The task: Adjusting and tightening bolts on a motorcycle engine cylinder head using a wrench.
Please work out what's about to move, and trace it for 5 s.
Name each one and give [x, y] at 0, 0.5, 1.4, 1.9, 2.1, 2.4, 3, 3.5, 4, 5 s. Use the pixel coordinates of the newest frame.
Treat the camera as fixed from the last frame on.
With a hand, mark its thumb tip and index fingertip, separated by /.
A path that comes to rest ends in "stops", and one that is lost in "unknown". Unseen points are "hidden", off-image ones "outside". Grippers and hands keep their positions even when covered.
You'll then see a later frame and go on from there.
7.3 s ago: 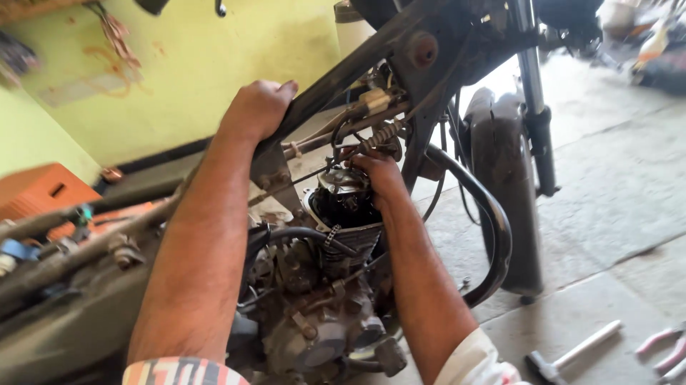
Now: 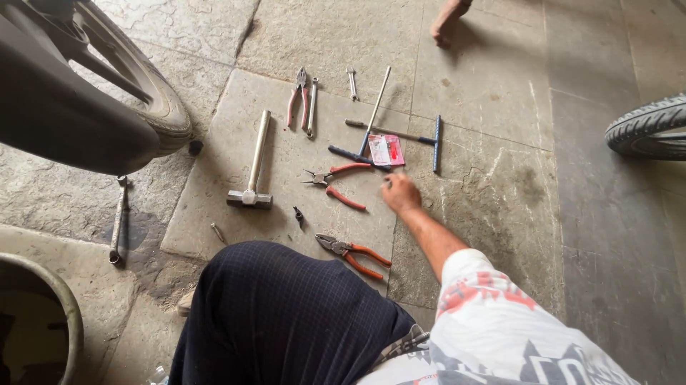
red and clear plastic packet: [386, 150] [386, 150] [261, 161] [282, 187] [283, 175] [278, 183] [284, 217] [195, 197] [181, 213] [181, 213]
right hand: [381, 186]/[383, 183] [369, 170]/[386, 147] [285, 173]/[278, 174] [302, 186]/[299, 186] [305, 174]/[301, 173] [303, 163]/[301, 163] [291, 168]/[299, 160] [245, 172]/[230, 168] [348, 181]/[337, 176] [129, 238]/[134, 234]

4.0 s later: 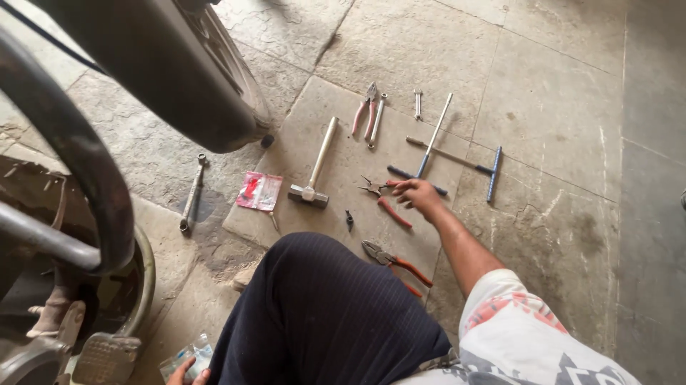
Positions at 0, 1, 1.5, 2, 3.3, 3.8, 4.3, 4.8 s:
long steel ring spanner: [193, 195] hidden hidden hidden outside outside outside outside
left hand: [210, 363]/[191, 351] [231, 349]/[218, 341] unknown
right hand: [404, 195]/[394, 189] [204, 208]/[207, 205] [209, 194]/[206, 189] [365, 87]/[357, 90] outside outside outside outside

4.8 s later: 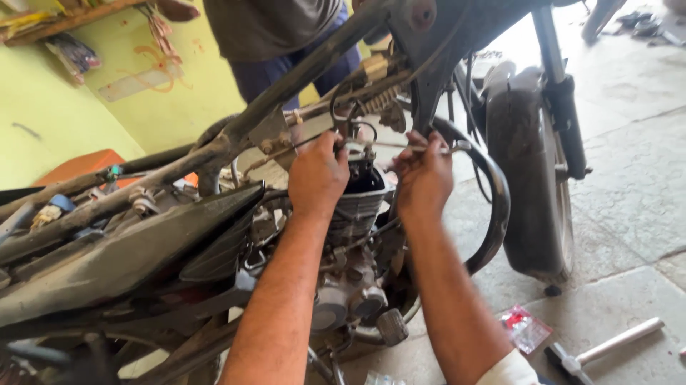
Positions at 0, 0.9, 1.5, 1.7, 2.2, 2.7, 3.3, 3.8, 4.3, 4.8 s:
long steel ring spanner: [407, 148] [398, 147] [403, 141] [345, 185] [373, 162] [400, 140] [382, 161] [493, 297] [475, 266] [466, 263]
right hand: [436, 143]/[425, 137] [420, 148]/[403, 137] [414, 141]/[401, 132] [342, 173]/[344, 168] [373, 173]/[359, 171] [415, 135]/[408, 133] [383, 151]/[375, 147] [489, 287]/[466, 281] [500, 271]/[476, 264] [488, 268]/[467, 263]

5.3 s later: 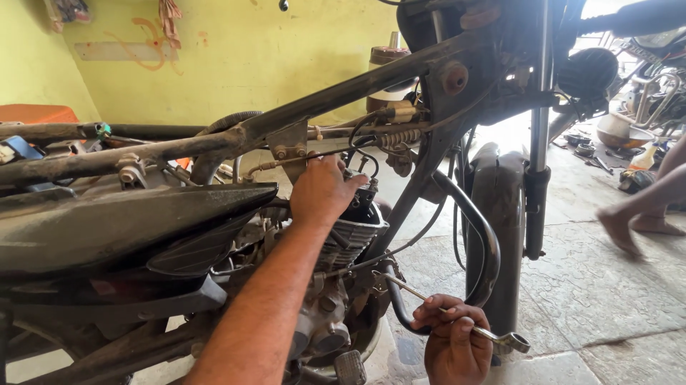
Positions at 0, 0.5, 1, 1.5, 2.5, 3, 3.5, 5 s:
long steel ring spanner: [448, 313] [443, 314] [440, 314] [440, 313] [419, 319] [410, 322] [413, 328] [363, 218]
left hand: [364, 177]/[340, 169] [359, 173]/[340, 171] [361, 174]/[342, 169] [351, 173]/[346, 171] [356, 177]/[348, 177] [365, 183]/[345, 179] [343, 176]/[343, 178] [347, 175]/[348, 167]

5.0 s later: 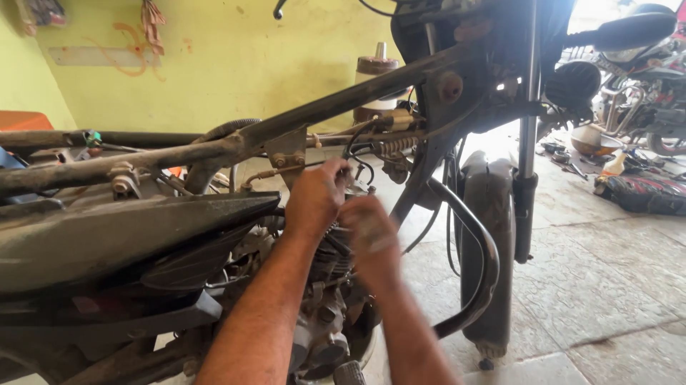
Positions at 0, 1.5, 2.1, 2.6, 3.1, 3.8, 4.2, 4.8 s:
long steel ring spanner: [370, 222] [345, 213] [394, 196] [409, 194] [409, 193] [406, 196] [410, 191] [408, 202]
left hand: [349, 180]/[350, 172] [350, 187]/[341, 182] [352, 182]/[343, 179] [353, 185]/[342, 179] [353, 180]/[340, 174] [354, 184]/[343, 177] stops
right hand: [365, 206]/[357, 205] [360, 216]/[351, 212] [401, 198]/[384, 196] [426, 195]/[402, 195] [423, 192]/[402, 191] [411, 198]/[400, 193] [422, 188]/[405, 184] [398, 209]/[390, 205]

